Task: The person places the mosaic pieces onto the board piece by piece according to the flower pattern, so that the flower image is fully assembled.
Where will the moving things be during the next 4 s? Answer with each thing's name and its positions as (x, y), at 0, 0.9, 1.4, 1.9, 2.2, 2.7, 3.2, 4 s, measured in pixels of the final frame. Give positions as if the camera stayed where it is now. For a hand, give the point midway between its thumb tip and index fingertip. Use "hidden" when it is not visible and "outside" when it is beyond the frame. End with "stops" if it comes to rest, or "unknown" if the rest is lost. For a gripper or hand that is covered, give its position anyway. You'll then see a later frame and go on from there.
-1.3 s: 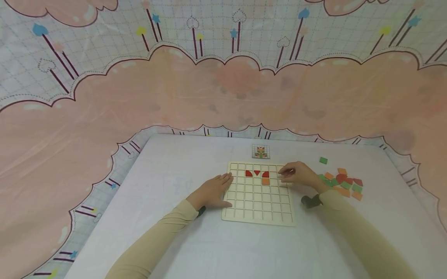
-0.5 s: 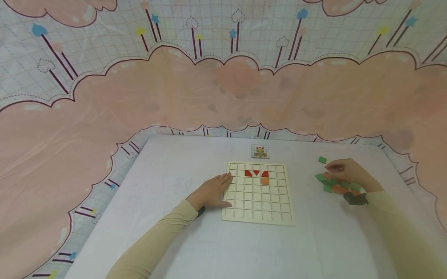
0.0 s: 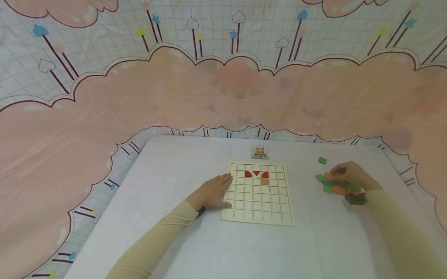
orange square tile: (328, 176) (326, 172) (326, 171) (319, 168) (305, 165) (278, 170) (261, 178) (257, 180)
right hand: (324, 177) (320, 173) (321, 173) (313, 169) (301, 167) (273, 171) (257, 179) (254, 181)

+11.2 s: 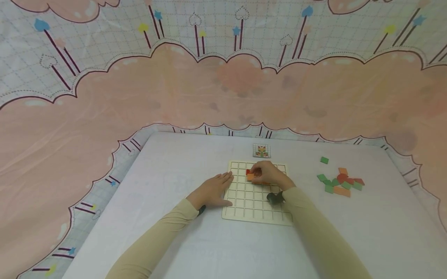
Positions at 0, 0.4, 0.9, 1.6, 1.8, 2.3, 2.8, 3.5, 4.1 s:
right hand: (246, 178) (246, 179) (247, 181) (261, 174) (269, 171) (296, 167) (321, 165) (329, 167) (336, 168)

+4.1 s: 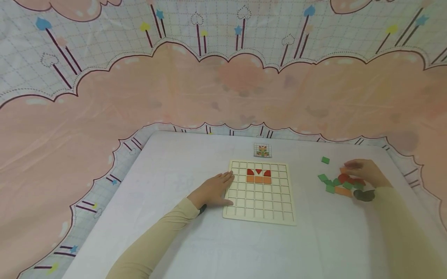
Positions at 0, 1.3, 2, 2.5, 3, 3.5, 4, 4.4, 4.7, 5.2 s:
orange square tile: (344, 170) (343, 170) (343, 171) (343, 170) (343, 168) (343, 168) (340, 168) (330, 166) (313, 166) (284, 174)
right hand: (337, 168) (337, 171) (338, 171) (339, 171) (338, 169) (338, 170) (333, 168) (324, 166) (308, 167) (280, 174)

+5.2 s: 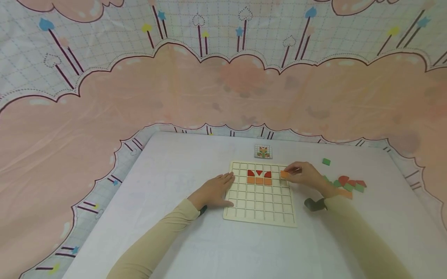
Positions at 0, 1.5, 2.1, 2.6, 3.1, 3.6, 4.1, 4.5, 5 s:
orange square tile: (285, 175) (259, 187) stops
green quarter-circle tile: (329, 184) (329, 184) (329, 184) (329, 184) (329, 184) (329, 184) (329, 184) (323, 181) (316, 182)
green square tile: (324, 179) (324, 179) (324, 179) (324, 179) (324, 179) (324, 179) (324, 179) (319, 175) (314, 174)
right hand: (280, 175) (256, 189) (259, 187) (288, 180) (323, 177) (334, 182) (328, 183) (321, 182) (313, 184)

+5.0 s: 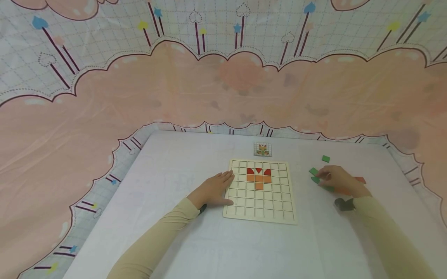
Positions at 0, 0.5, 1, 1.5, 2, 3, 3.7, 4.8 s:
green quarter-circle tile: (316, 179) (313, 181) (303, 180) (277, 185) (269, 187) stops
right hand: (312, 181) (308, 182) (299, 179) (271, 185) (263, 188) (264, 187) (266, 186) (295, 171)

